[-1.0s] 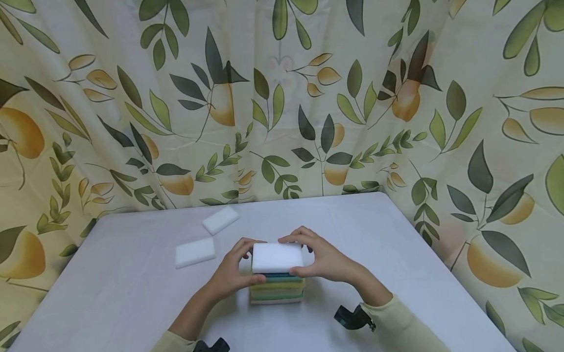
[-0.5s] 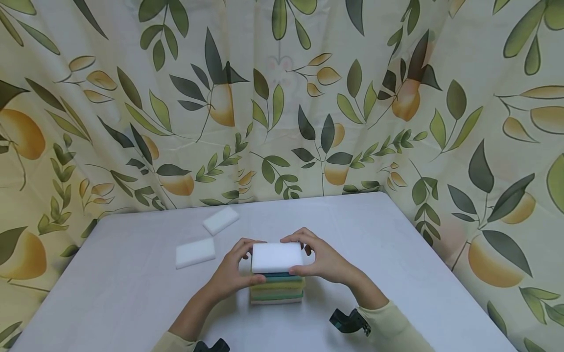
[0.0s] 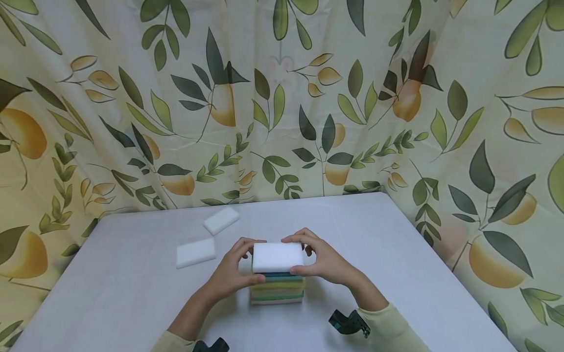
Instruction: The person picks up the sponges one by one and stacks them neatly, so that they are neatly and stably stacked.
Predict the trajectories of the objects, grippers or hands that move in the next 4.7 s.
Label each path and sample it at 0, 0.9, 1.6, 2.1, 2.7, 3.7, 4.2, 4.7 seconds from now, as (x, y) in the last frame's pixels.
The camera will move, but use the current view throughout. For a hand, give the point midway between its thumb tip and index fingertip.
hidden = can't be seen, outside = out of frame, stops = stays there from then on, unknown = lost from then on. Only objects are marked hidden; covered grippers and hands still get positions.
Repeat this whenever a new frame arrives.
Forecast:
white sponge: (196, 252) (196, 252) (196, 252) (196, 252) (196, 251) (197, 252) (202, 251) (207, 248)

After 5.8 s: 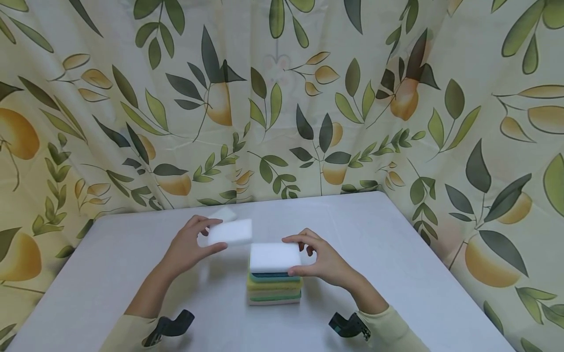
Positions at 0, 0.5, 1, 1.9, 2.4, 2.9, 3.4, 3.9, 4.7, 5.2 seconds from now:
white sponge: (230, 233) (234, 230) (240, 230) (266, 240) (273, 247) stops
left hand: (235, 234) (238, 230) (245, 231) (270, 240) (277, 246) stops

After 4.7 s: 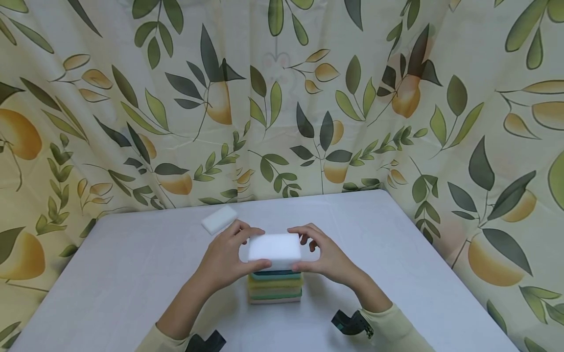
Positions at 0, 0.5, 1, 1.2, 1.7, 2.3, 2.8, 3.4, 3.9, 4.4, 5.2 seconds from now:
left hand: (278, 248) (278, 248) (267, 237) (254, 228) (230, 218) (217, 215) (218, 221) (220, 223) (220, 224) (220, 225) (225, 227)

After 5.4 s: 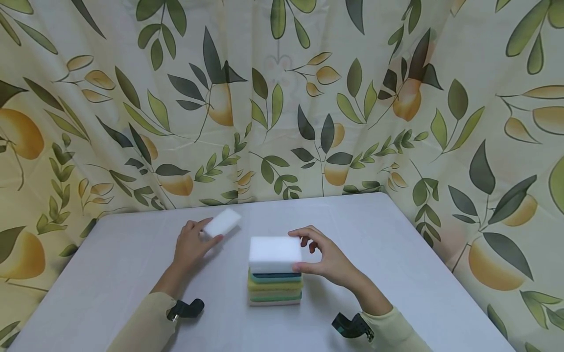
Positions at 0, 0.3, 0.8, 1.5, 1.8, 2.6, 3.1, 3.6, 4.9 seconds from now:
white sponge: (222, 224) (224, 224) (228, 222) (235, 217) (238, 216) (260, 223) (271, 234) (275, 240) (278, 245)
left hand: (227, 228) (229, 227) (232, 224) (239, 221) (241, 221) (259, 228) (270, 235) (276, 240) (278, 244)

